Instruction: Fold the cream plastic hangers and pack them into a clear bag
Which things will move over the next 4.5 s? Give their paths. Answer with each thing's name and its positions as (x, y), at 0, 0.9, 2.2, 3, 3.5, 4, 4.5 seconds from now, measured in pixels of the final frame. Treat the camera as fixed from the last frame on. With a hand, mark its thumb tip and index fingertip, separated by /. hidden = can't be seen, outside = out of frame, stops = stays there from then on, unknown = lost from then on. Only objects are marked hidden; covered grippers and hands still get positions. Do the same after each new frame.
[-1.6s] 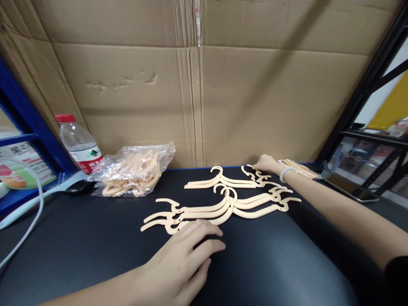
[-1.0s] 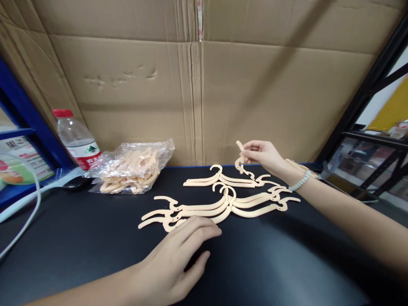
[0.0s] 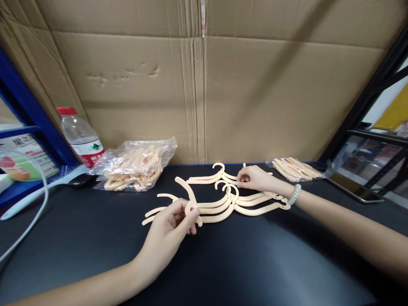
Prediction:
cream folding plastic hanger: (221, 178) (236, 176) (238, 199) (232, 198) (228, 191) (234, 181) (230, 206)
cream hooked hanger end piece: (191, 202) (168, 197) (171, 202) (161, 205) (158, 205) (164, 205) (165, 231)
left hand: (201, 207)/(194, 225) (189, 200)/(184, 203) (188, 212)/(181, 214) (187, 215)/(172, 216) (183, 206)/(171, 211) (205, 267)/(212, 268) (206, 292)/(234, 281)
right hand: (238, 184)/(239, 185) (258, 189)/(254, 186) (260, 201)/(255, 199) (259, 206)/(252, 202) (258, 209)/(250, 201) (257, 204)/(251, 196) (256, 215)/(255, 218)

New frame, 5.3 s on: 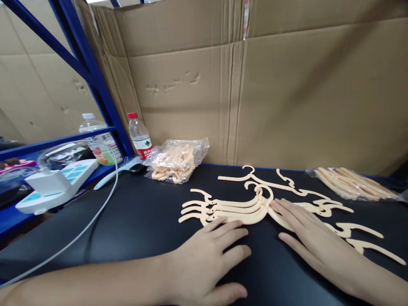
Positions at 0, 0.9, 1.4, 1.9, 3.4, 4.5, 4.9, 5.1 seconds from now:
cream folding plastic hanger: (251, 176) (251, 176) (251, 176) (251, 176) (257, 160) (290, 198) (291, 206) (292, 210)
cream hooked hanger end piece: (203, 219) (210, 207) (210, 207) hidden hidden hidden hidden hidden
cream hooked hanger end piece: (287, 179) (287, 177) (285, 166) (230, 205) (216, 209) (211, 194) (212, 195) (213, 197)
left hand: (246, 296)/(254, 255) (241, 288)/(256, 248) (243, 278)/(265, 255) (235, 218)/(230, 208) (226, 205)/(219, 212) (225, 203)/(226, 204) (227, 207)/(228, 210) (228, 208)/(228, 212)
right hand: (281, 234)/(271, 206) (284, 178)/(290, 180) (280, 165)/(283, 168) (239, 209)/(238, 197) (275, 170)/(277, 172) (312, 213)/(307, 209) (310, 217)/(305, 212) (311, 219)/(306, 215)

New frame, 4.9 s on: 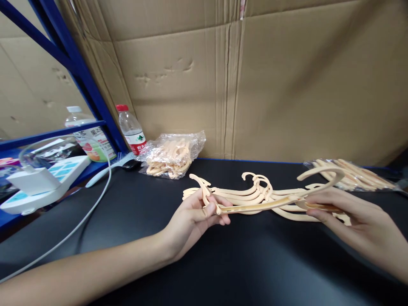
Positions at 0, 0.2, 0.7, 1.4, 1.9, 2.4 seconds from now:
cream folding plastic hanger: (290, 200) (291, 203) (290, 205) (287, 214) (280, 190) (267, 201)
cream hooked hanger end piece: (206, 191) (206, 193) (207, 194) (200, 192) (196, 198) (205, 213)
left hand: (223, 202)/(224, 206) (224, 203)/(224, 208) (224, 205)/(220, 211) (220, 201)/(207, 202) (221, 203)/(212, 205) (234, 291)/(285, 293)
right hand: (310, 210)/(304, 205) (310, 212)/(304, 208) (309, 212)/(303, 210) (308, 227)/(302, 223) (307, 219)/(301, 208) (295, 212)/(291, 214)

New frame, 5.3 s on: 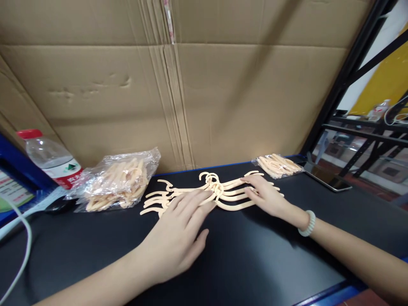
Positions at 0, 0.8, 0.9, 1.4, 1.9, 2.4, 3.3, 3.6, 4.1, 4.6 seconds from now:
cream folding plastic hanger: (218, 198) (212, 184) (211, 183) (192, 184) stops
cream folding plastic hanger: (219, 203) (213, 190) (213, 190) (214, 192) (214, 192) (213, 184) (209, 182) (207, 183) (212, 191) (206, 183)
cream hooked hanger end piece: hidden hidden hidden hidden hidden (166, 197) (170, 193) (180, 204) (178, 203) (174, 199)
stack of cream plastic hangers: (215, 190) (211, 179) (211, 179) (207, 179) stops
left hand: (201, 229)/(211, 203) (187, 204)/(192, 190) (184, 211)/(190, 196) (181, 214)/(184, 197) (180, 216)/(182, 200) (172, 216)/(174, 213) (179, 211)/(168, 181) (180, 213)/(180, 189) (180, 208)/(184, 198) (176, 202)/(177, 194)
right hand: (244, 190)/(238, 182) (235, 185)/(230, 177) (240, 185)/(235, 184) (240, 190)/(238, 190) (239, 192)/(237, 193) (244, 183)/(243, 186) (241, 187)/(238, 187) (241, 186)/(238, 185) (244, 180)/(239, 179) (237, 187)/(235, 177)

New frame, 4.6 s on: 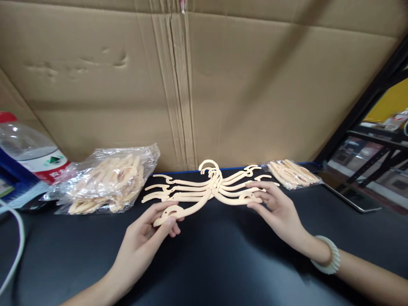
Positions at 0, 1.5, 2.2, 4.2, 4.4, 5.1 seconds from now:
cream folding plastic hanger: (198, 199) (198, 199) (198, 199) (198, 199) (198, 199) (214, 195)
cream folding plastic hanger: (212, 191) (211, 246) (210, 248) (206, 245) stops
cream hooked hanger end piece: (172, 211) (200, 225) (200, 227) (201, 221) stops
left hand: (175, 216)/(177, 204) (201, 231)/(202, 232) (196, 271)/(209, 245) unknown
right hand: (250, 201)/(249, 189) (220, 257)/(219, 235) (231, 261)/(219, 257) (240, 229)/(229, 228) (251, 196)/(245, 194) (253, 194)/(249, 195)

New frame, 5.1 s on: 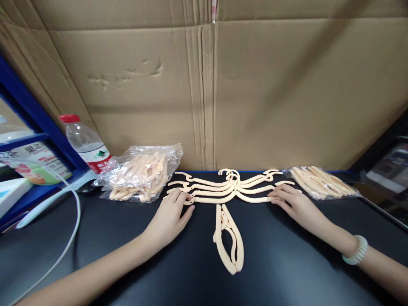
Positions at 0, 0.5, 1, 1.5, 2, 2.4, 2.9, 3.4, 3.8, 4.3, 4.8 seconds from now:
cream folding plastic hanger: (235, 195) (235, 186) (230, 187) (230, 187) (232, 187) (229, 189) (231, 190) (248, 226) (258, 252) (237, 250) (242, 260)
cream hooked hanger end piece: (186, 198) (182, 189) (198, 205) (195, 200) (195, 200) (194, 200) (195, 199) (202, 211) (215, 228) (217, 230) (227, 242)
left hand: (192, 205)/(192, 204) (184, 198)/(190, 199) (196, 214)/(199, 195) (194, 206)/(197, 194) (194, 208)/(197, 195) (194, 208)/(197, 195) (193, 207)/(197, 195) (204, 216)/(206, 204) (218, 232)/(219, 222) (219, 231)/(216, 216) (227, 245)/(219, 243)
right hand: (273, 198)/(269, 199) (280, 195)/(276, 193) (276, 200)/(271, 199) (282, 197)/(272, 195) (291, 198)/(272, 195) (284, 198)/(270, 197) (279, 201)/(270, 200) (282, 189)/(275, 193) (268, 217)/(259, 200) (260, 250)/(242, 242) (260, 268)/(239, 245)

